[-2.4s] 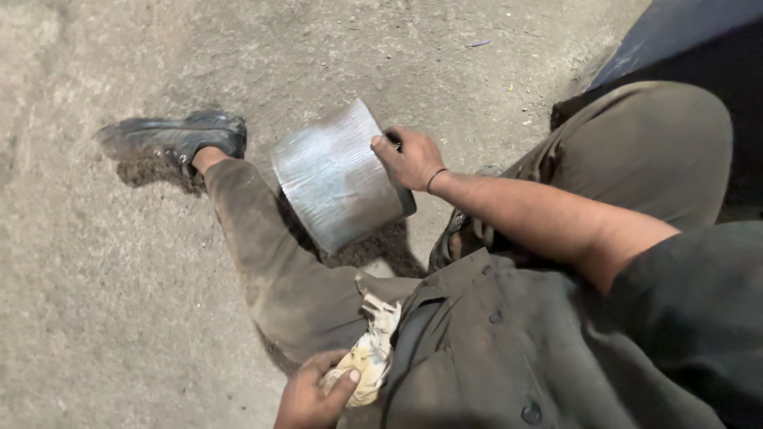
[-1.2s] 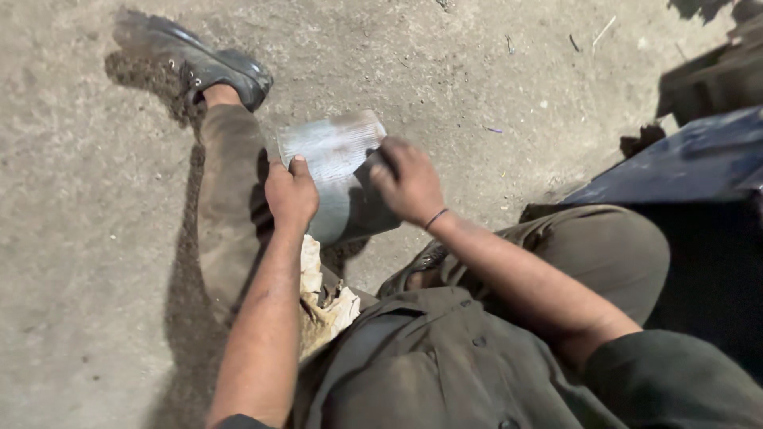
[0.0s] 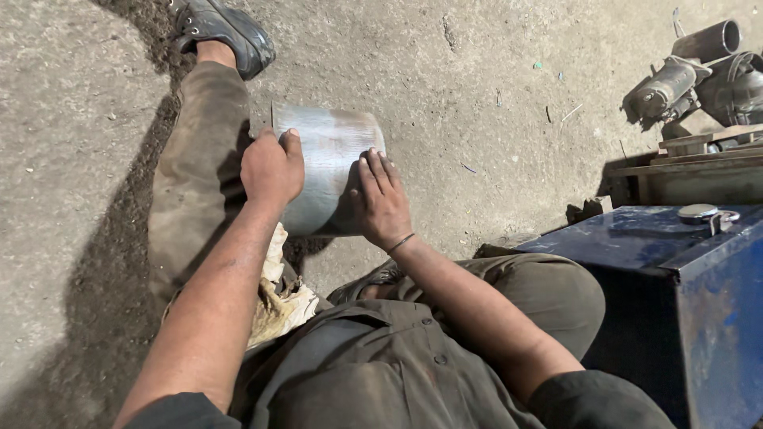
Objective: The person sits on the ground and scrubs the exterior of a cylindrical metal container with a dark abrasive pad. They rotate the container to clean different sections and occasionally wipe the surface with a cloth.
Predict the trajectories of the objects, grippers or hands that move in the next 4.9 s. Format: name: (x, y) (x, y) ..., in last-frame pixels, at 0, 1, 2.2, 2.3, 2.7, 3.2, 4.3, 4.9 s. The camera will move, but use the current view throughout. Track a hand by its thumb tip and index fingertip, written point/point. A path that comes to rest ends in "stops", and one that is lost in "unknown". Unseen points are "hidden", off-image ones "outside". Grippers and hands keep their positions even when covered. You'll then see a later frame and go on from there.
dark abrasive pad: (361, 170) (342, 158) (362, 168) (346, 145) hidden hidden (366, 163) (376, 178)
right hand: (355, 190)/(365, 159) (320, 208)/(347, 146) (328, 227)/(355, 160) (318, 180)/(352, 121) (324, 190)/(355, 129) (316, 174)/(350, 115) (332, 224)/(360, 153) (335, 246)/(363, 170)

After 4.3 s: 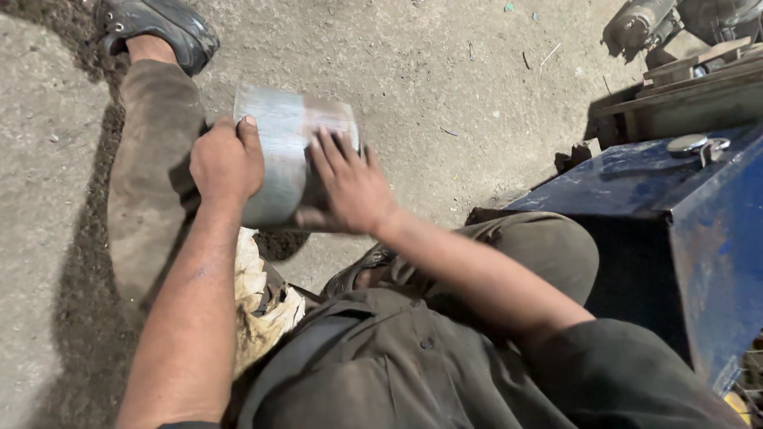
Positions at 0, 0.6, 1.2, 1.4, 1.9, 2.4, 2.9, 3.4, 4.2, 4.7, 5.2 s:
dark abrasive pad: (324, 150) (338, 164) (306, 116) (332, 141) (340, 160) (333, 170) (330, 169) (326, 150) (347, 164) (350, 171) (353, 163)
right hand: (299, 220)/(317, 140) (305, 242)/(323, 158) (280, 165)/(308, 97) (298, 207)/(317, 127) (309, 235)/(320, 154) (311, 250)/(318, 169) (306, 245)/(315, 164) (303, 223)/(316, 145) (314, 238)/(331, 158) (323, 248)/(338, 167) (325, 237)/(344, 158)

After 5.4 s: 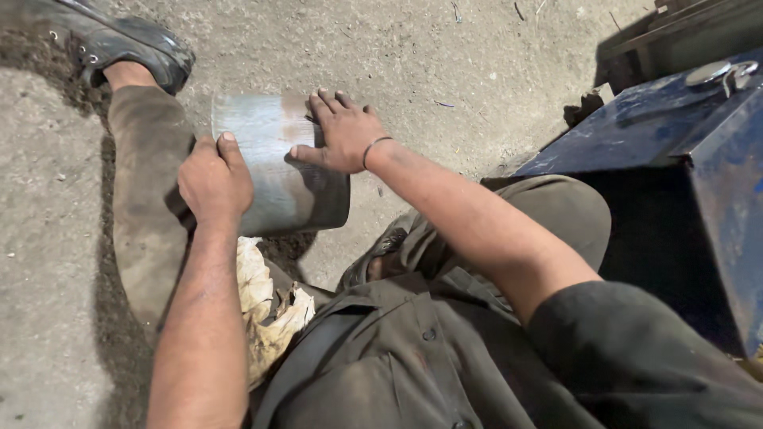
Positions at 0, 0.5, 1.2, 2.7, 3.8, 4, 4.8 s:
dark abrasive pad: (315, 112) (320, 118) (341, 147) (311, 115) (329, 158) (308, 127) (329, 170)
left hand: (229, 135)/(222, 153) (230, 133)/(224, 151) (229, 132)/(223, 151) (231, 134)/(223, 152) (221, 102)/(218, 120) stops
right hand: (292, 162)/(315, 93) (300, 173)/(317, 100) (326, 218)/(333, 138) (287, 163)/(306, 93) (304, 232)/(315, 149) (284, 197)/(300, 116) (304, 243)/(309, 163)

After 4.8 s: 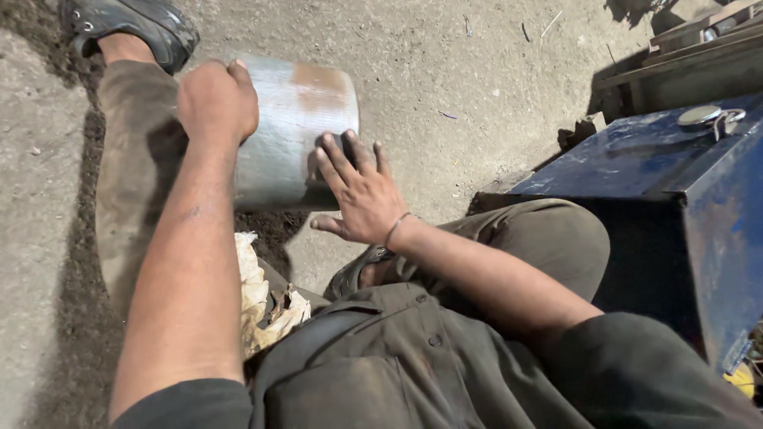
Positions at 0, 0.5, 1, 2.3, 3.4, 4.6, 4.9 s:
dark abrasive pad: (339, 150) (330, 133) (321, 114) (318, 100) (333, 123) (339, 95) (352, 142)
left hand: (239, 63)/(229, 82) (235, 66)/(226, 85) (236, 70)/(226, 88) (240, 81)/(231, 101) (244, 88)/(236, 107) (245, 91)/(236, 109) (247, 94)/(236, 111)
right hand: (305, 220)/(319, 141) (298, 212)/(313, 129) (286, 181)/(306, 99) (280, 152)/(308, 79) (302, 199)/(318, 117) (306, 136)/(335, 76) (321, 212)/(340, 134)

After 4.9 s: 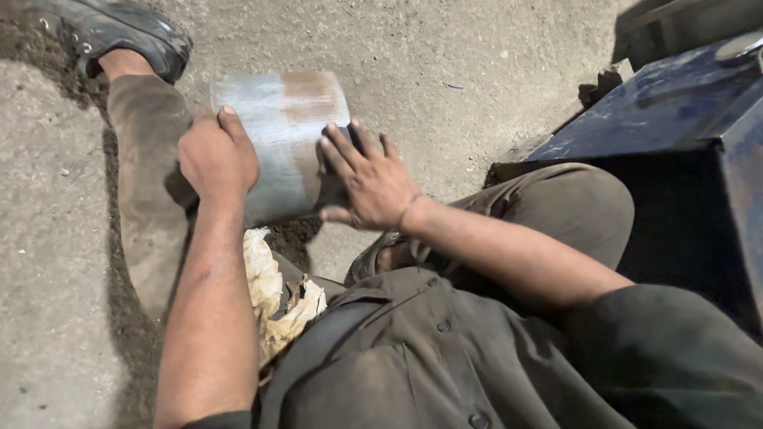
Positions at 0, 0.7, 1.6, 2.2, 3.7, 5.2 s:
cylindrical metal container: (283, 147) (262, 151) (276, 173) (245, 153) (262, 160) (270, 139)
dark abrasive pad: (340, 143) (329, 97) (324, 122) (327, 121) (322, 113) (335, 122)
stained cream cloth: (279, 307) (279, 307) (263, 90) (308, 137) (280, 244) (262, 315)
left hand: (228, 109)/(222, 128) (221, 205)/(184, 175) (266, 86)/(258, 80) (312, 166)/(309, 145) (322, 254)/(321, 249) (202, 153)/(189, 149)
right hand: (319, 219)/(327, 136) (313, 99)/(320, 93) (317, 124)/(323, 115) (323, 121)/(326, 113) (316, 116)/(318, 117) (336, 129)/(343, 88)

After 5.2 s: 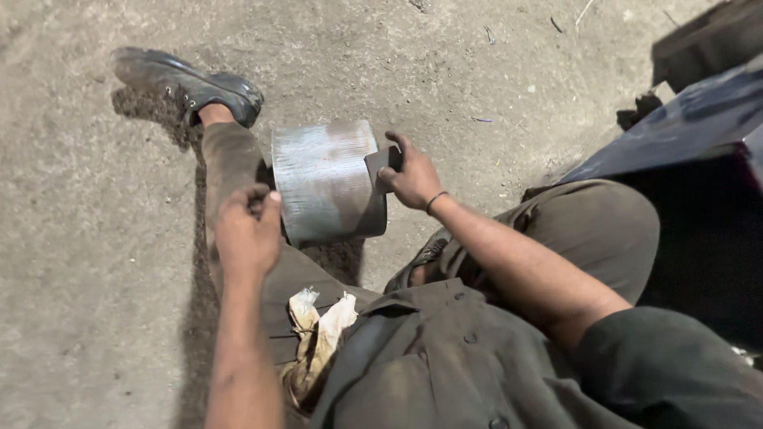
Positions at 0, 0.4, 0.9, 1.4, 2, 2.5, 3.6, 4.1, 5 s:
dark abrasive pad: (383, 166) (375, 158) (378, 163) (371, 163) (362, 121) (360, 129) (363, 192) (358, 183) (356, 180)
left hand: (274, 196)/(263, 193) (305, 153)/(274, 161) (296, 132)/(268, 144) (293, 131)/(265, 142) (295, 134)/(266, 145) (297, 134)/(270, 145) (294, 129)/(266, 138) (296, 130)/(268, 139) (294, 137)/(265, 149)
right hand: (383, 171)/(390, 136) (371, 162)/(375, 134) (367, 167)/(366, 151) (357, 172)/(358, 159) (346, 127)/(350, 120) (345, 136)/(348, 127) (350, 207)/(348, 188) (349, 198)/(348, 181) (347, 198)/(346, 180)

